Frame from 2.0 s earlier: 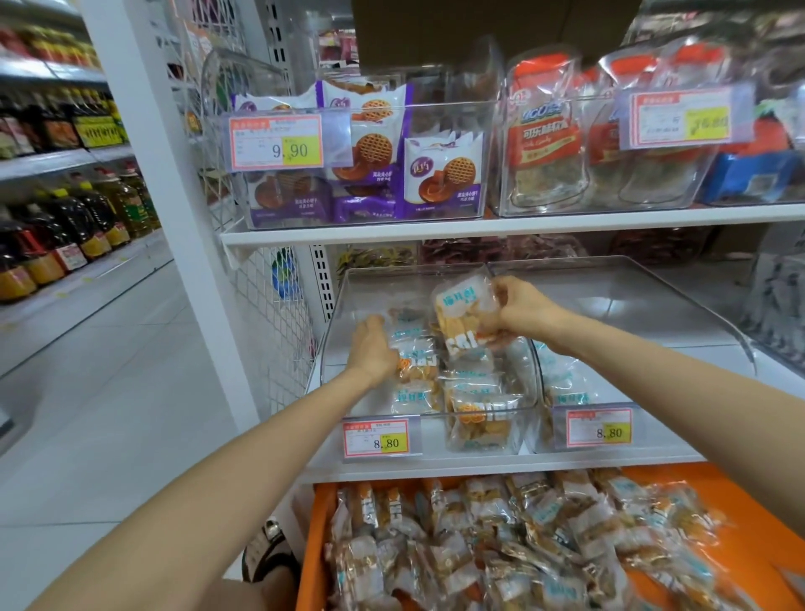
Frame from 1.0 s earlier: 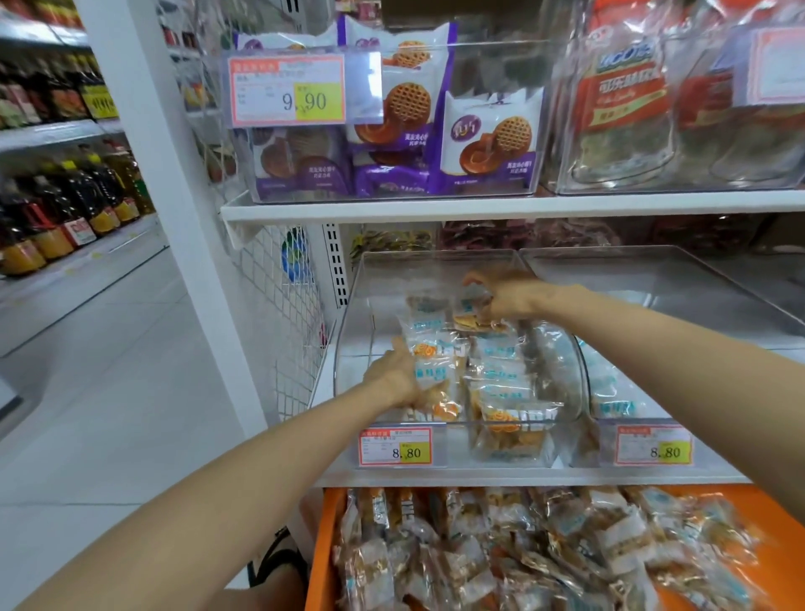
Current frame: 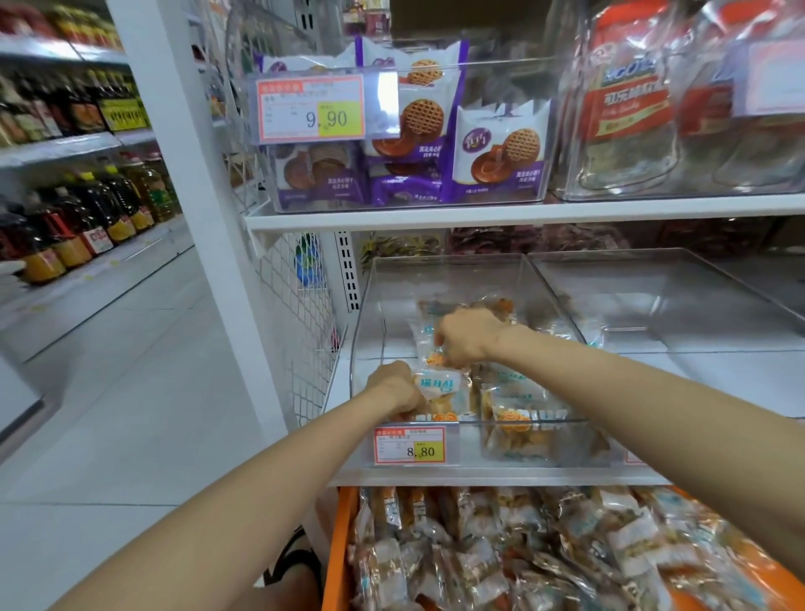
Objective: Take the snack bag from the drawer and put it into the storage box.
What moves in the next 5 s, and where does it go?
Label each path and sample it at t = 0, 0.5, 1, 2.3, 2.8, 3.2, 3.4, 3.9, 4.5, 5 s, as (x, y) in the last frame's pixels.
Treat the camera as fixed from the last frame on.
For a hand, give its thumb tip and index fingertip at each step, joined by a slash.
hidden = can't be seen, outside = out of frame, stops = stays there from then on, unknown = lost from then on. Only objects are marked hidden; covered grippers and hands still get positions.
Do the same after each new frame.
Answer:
clear snack bag with teal label: (491, 309) (491, 309) (469, 311) (447, 377) (450, 376) (450, 378) (450, 377) (452, 379) hidden hidden
clear snack bag with teal label: hidden hidden hidden (491, 304) (481, 304) (478, 303) (479, 303) (487, 283) (449, 379) (448, 396)
left hand: (425, 405)/(411, 392) (429, 401)/(418, 394) (443, 381)/(424, 376) (441, 401)/(418, 364) (447, 393)/(417, 358) (447, 393)/(420, 363) (443, 394)/(421, 368) (447, 400)/(427, 361) (435, 404)/(427, 378) (438, 416)/(426, 402)
right hand: (441, 354)/(438, 342) (456, 344)/(450, 347) (479, 281)/(478, 256) (460, 382)/(453, 345) (489, 291)/(472, 284) (486, 317)/(481, 297) (488, 321)/(486, 300) (489, 285)/(492, 257) (469, 378)/(469, 361) (457, 401)/(460, 368)

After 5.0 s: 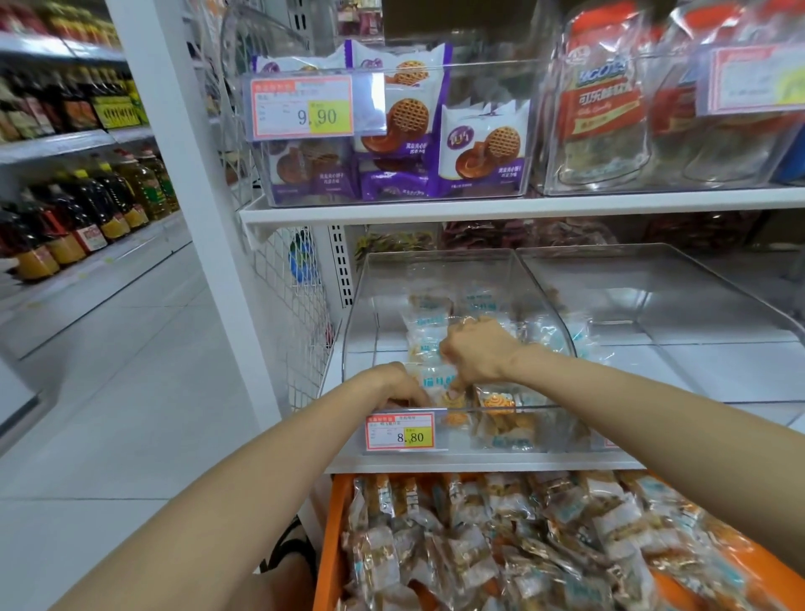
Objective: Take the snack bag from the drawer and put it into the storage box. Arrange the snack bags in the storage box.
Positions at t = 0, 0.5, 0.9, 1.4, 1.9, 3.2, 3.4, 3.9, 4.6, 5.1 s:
clear snack bag with teal label: hidden hidden hidden hidden hidden (439, 570) (445, 578) (476, 509) (483, 309) (479, 308)
clear snack bag with teal label: hidden hidden hidden hidden hidden hidden hidden (552, 547) (622, 495) (502, 341)
clear snack bag with teal label: hidden hidden hidden hidden hidden (512, 562) (516, 550) (542, 529) (575, 454) (537, 311)
clear snack bag with teal label: hidden hidden hidden hidden hidden hidden hidden (459, 544) (476, 312) hidden
left hand: (428, 405)/(417, 392) (426, 401)/(419, 398) (434, 390)/(432, 366) (405, 556)/(407, 502) (401, 550)/(409, 529) (422, 561)/(423, 551) (426, 563)/(424, 561) (449, 465)/(428, 481) (468, 289)/(449, 292) (471, 339)/(475, 329)
right hand: (447, 391)/(450, 359) (451, 373)/(455, 356) (459, 378)/(450, 353) (489, 565)/(471, 530) (490, 572)/(441, 529) (529, 578)/(506, 534) (539, 542)/(528, 538) (564, 500)/(571, 508) (614, 450)/(608, 445) (569, 314)/(580, 319)

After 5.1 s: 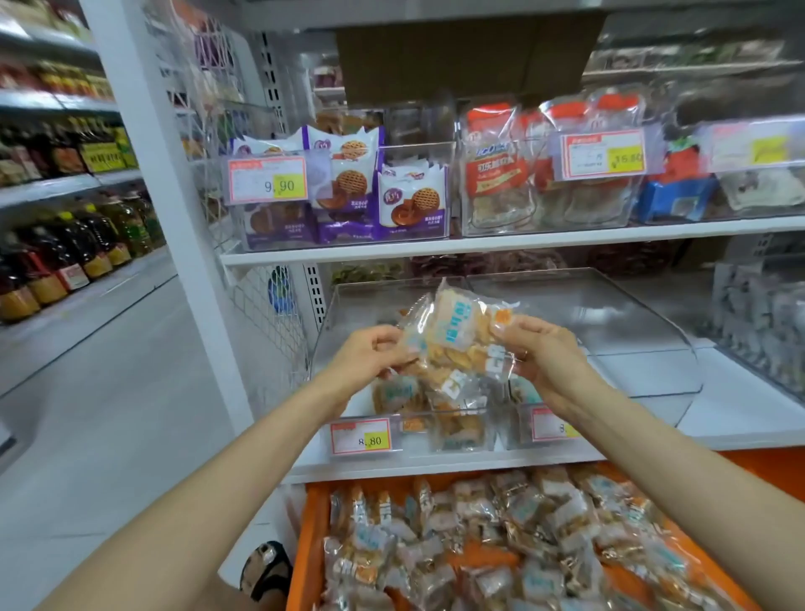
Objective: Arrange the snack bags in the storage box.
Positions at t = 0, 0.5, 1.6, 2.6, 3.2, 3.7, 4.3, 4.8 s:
clear snack bag with teal label: (423, 327) (412, 325) (412, 325) (412, 325) (412, 325) (412, 325) (412, 325) (404, 326)
clear snack bag with teal label: (434, 353) (358, 325) (388, 363) (397, 388) (395, 409) hidden hidden hidden
clear snack bag with teal label: (463, 328) (467, 340) (471, 322) (450, 344) (387, 373) (388, 393) (404, 393) (401, 403)
left hand: (414, 353)/(417, 344) (362, 344)/(345, 322) (388, 342)/(384, 329) (401, 388)/(397, 353) (367, 358)/(372, 349) (381, 382)/(386, 373) (386, 408)/(379, 371) (386, 407)/(374, 376)
right hand: (488, 329)/(494, 332) (482, 323)/(488, 325) (492, 299)/(495, 303) (468, 343)/(478, 332) (446, 357)/(444, 341) (402, 394)/(394, 370) (413, 405)/(418, 388) (416, 340)/(420, 338)

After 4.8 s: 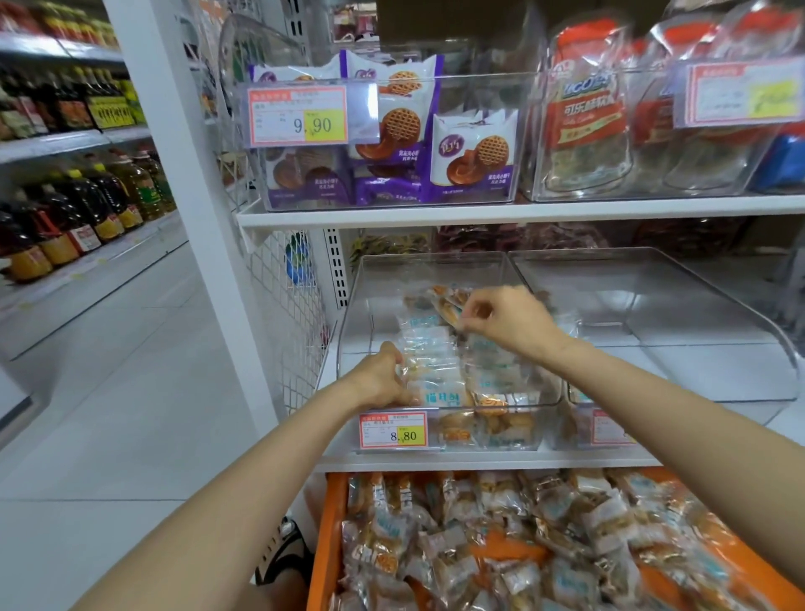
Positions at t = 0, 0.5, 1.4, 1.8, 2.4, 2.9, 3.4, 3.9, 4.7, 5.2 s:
clear snack bag with teal label: (453, 309) (458, 296) (437, 314) (440, 372) (436, 393) stops
clear snack bag with teal label: (450, 311) (450, 311) (450, 311) (450, 311) (395, 269) (390, 286) (385, 315) (395, 314) stops
clear snack bag with teal label: hidden hidden hidden hidden (455, 312) (455, 312) (455, 312) (455, 312) (471, 277) (404, 270)
left hand: (419, 397)/(405, 361) (415, 333)/(404, 325) (419, 330)/(410, 314) (405, 395)/(400, 377) (340, 326)/(335, 315) (346, 308)/(343, 301) (339, 305)/(335, 298) (372, 319)/(379, 313) (391, 329)/(390, 324) (424, 319)/(420, 330)
right hand: (457, 324)/(461, 321) (480, 286)/(482, 275) (453, 327)/(458, 315) (459, 389)/(452, 360) (410, 276)/(413, 255) (401, 271)/(398, 273) (400, 286)/(401, 291) (432, 302)/(428, 283) (476, 275)/(480, 265) (407, 274)/(415, 260)

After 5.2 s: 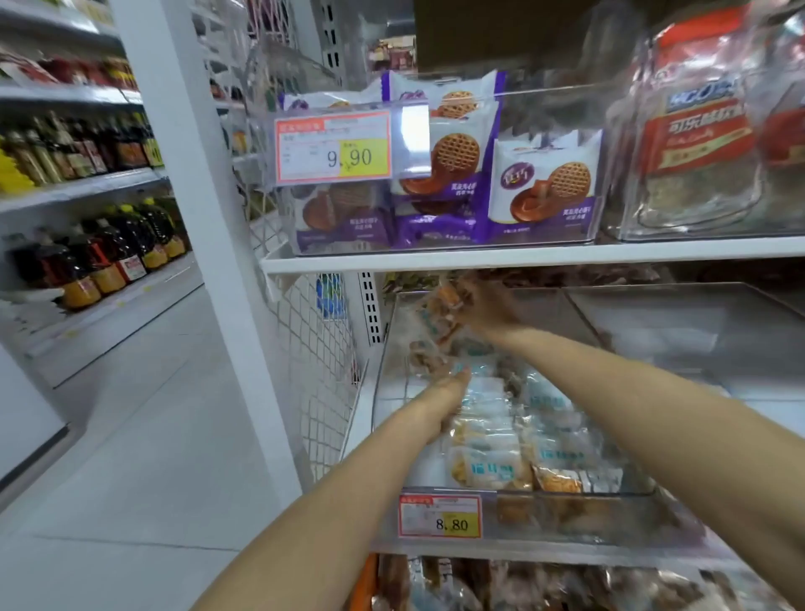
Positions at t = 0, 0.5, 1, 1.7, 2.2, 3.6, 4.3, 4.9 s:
clear snack bag with teal label: (445, 310) (443, 337) (450, 370) (434, 370) (434, 370) (434, 370) (444, 315) (457, 368)
left hand: (468, 366)/(461, 375) (525, 357)/(498, 377) (514, 371)/(501, 384) (440, 339)/(427, 318) (409, 402)/(403, 354) (415, 401)/(408, 357) (398, 341)/(384, 311) (428, 347)/(421, 316)
right hand: (448, 314)/(457, 298) (455, 333)/(447, 322) (452, 350)/(450, 342) (411, 446)/(404, 404) (417, 465)/(425, 408) (440, 455)/(466, 453) (449, 294)/(454, 289) (457, 359)/(459, 344)

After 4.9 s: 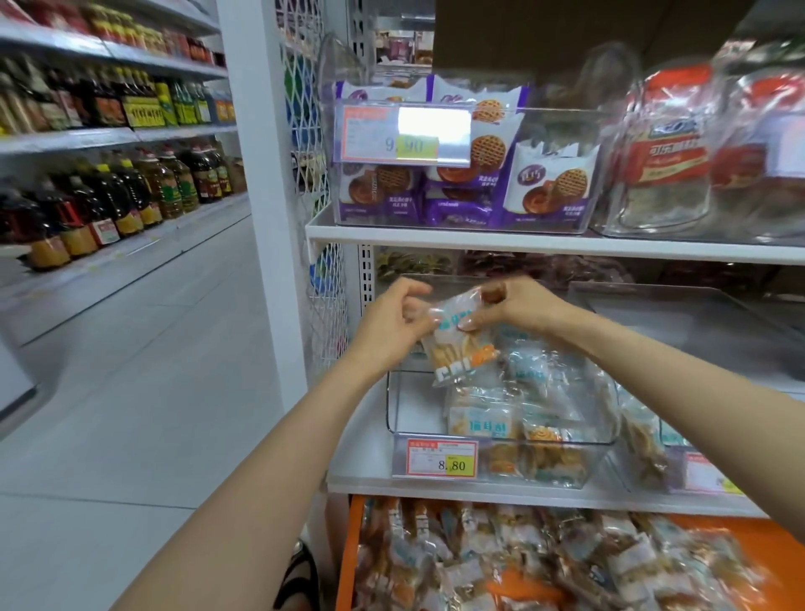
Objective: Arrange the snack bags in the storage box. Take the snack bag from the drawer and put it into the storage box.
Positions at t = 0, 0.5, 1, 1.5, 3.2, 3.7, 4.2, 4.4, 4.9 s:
clear snack bag with teal label: (458, 336) (433, 298) (424, 334) stops
left hand: (436, 315)/(431, 289) (402, 341)/(390, 337) (402, 341)/(392, 336) (404, 341)/(393, 338) outside/(448, 584) outside outside outside outside
right hand: (459, 328)/(462, 316) (446, 310)/(450, 295) (436, 318)/(431, 321) (413, 330)/(434, 323) outside unknown

